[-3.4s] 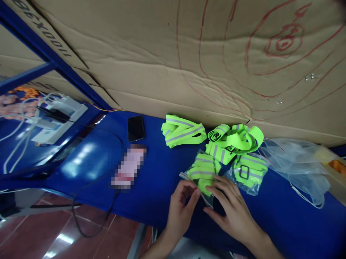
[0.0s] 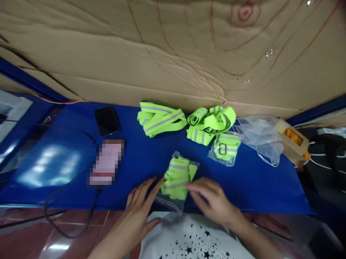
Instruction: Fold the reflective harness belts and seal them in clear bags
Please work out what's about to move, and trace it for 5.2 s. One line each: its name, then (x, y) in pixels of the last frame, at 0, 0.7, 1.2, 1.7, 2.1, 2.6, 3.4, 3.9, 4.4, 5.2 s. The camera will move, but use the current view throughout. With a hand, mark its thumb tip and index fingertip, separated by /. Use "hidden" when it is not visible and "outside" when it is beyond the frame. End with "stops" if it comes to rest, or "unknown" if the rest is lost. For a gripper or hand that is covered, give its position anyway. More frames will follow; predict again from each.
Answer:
clear zip bag: (178, 183) (189, 172) (193, 178) (187, 172) (195, 173) (195, 174) (196, 174) (195, 174) (194, 173) (180, 174)
neon green reflective harness belt with black buckle: (178, 178) (187, 170) (187, 176) (186, 171) (194, 172) (194, 173) (195, 173) (194, 173) (192, 172) (181, 172)
left hand: (158, 201)/(162, 181) (195, 193)/(193, 192) (171, 166)/(171, 162) (163, 165)/(167, 165) outside unknown
right hand: (192, 200)/(187, 189) (204, 173)/(209, 160) (207, 167)/(210, 164) (200, 174)/(203, 158) (203, 171)/(206, 161) (203, 173)/(207, 162) (203, 174)/(208, 163) (205, 173)/(208, 163) (208, 171)/(214, 171) (195, 178)/(193, 171)

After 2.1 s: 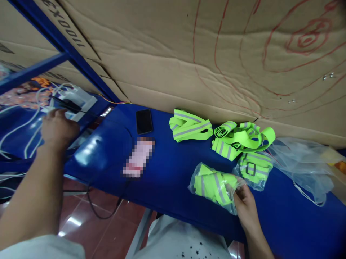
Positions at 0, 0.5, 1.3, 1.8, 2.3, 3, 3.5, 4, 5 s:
clear zip bag: (216, 188) (216, 189) (217, 189) (215, 189) (215, 188) (204, 187) (191, 175) (184, 149) (160, 129)
neon green reflective harness belt with black buckle: (215, 186) (215, 187) (215, 187) (214, 187) (213, 186) (206, 184) (211, 184) (234, 174) (226, 178)
right hand: (226, 188)/(229, 178) (225, 190)/(230, 179) (225, 191)/(231, 180) (227, 190)/(230, 180) (232, 190)/(238, 191) (218, 194)/(216, 185) (264, 191)/(259, 187) (251, 191)/(257, 173) (241, 187)/(250, 172)

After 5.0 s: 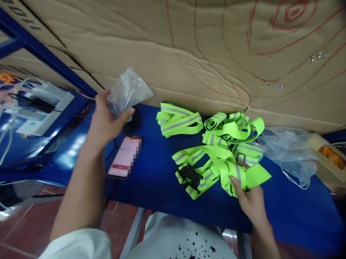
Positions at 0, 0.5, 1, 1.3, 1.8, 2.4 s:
clear zip bag: (144, 125) (131, 116) stops
neon green reflective harness belt with black buckle: (216, 170) (219, 175) (209, 175) (217, 181) (222, 178) (232, 179)
right hand: (230, 178)/(240, 162) (242, 176)/(248, 162) (280, 184)/(324, 173) (219, 207)/(230, 181) (223, 185)/(214, 183) (239, 194)/(233, 192)

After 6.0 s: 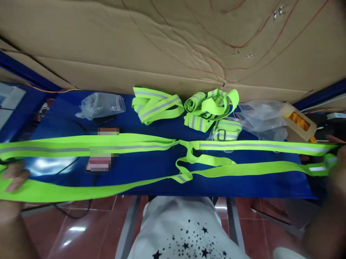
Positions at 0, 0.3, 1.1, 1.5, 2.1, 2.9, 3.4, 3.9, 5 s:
neon green reflective harness belt with black buckle: hidden (191, 165) (192, 165) (201, 159) (194, 129) (191, 120) (189, 116) (195, 128) (199, 138)

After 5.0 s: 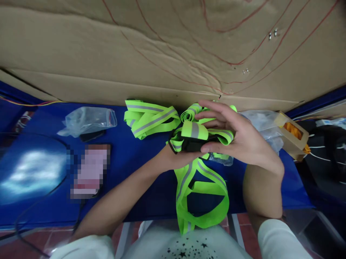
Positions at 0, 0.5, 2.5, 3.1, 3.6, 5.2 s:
neon green reflective harness belt with black buckle: (200, 162) (201, 160) (195, 153) (202, 151) (200, 149) (189, 138)
right hand: (201, 150)/(198, 105) (206, 142)/(212, 129) (200, 131)/(208, 105) (212, 121)/(215, 102) (230, 131)/(212, 126) (196, 147)/(183, 122)

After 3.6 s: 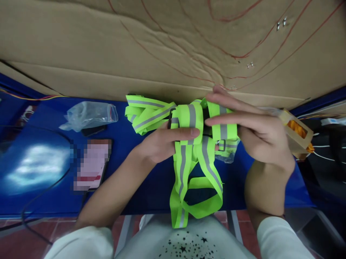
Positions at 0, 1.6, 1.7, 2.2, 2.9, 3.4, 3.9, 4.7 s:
neon green reflective harness belt with black buckle: (200, 144) (189, 133) (188, 133) (199, 132) (198, 131) (196, 132) (193, 135) (199, 116)
left hand: (206, 134)/(214, 129) (193, 118)/(202, 111) (192, 129)/(200, 114) (203, 139)/(210, 133) (200, 146)/(204, 127) (197, 142)/(202, 127) (192, 150)/(191, 105) (189, 129)/(198, 109)
right hand: (232, 126)/(213, 120) (197, 143)/(183, 116) (197, 149)/(183, 106) (205, 129)/(205, 110) (197, 135)/(195, 112) (203, 129)/(195, 115) (205, 131)/(200, 98) (200, 115)/(211, 96)

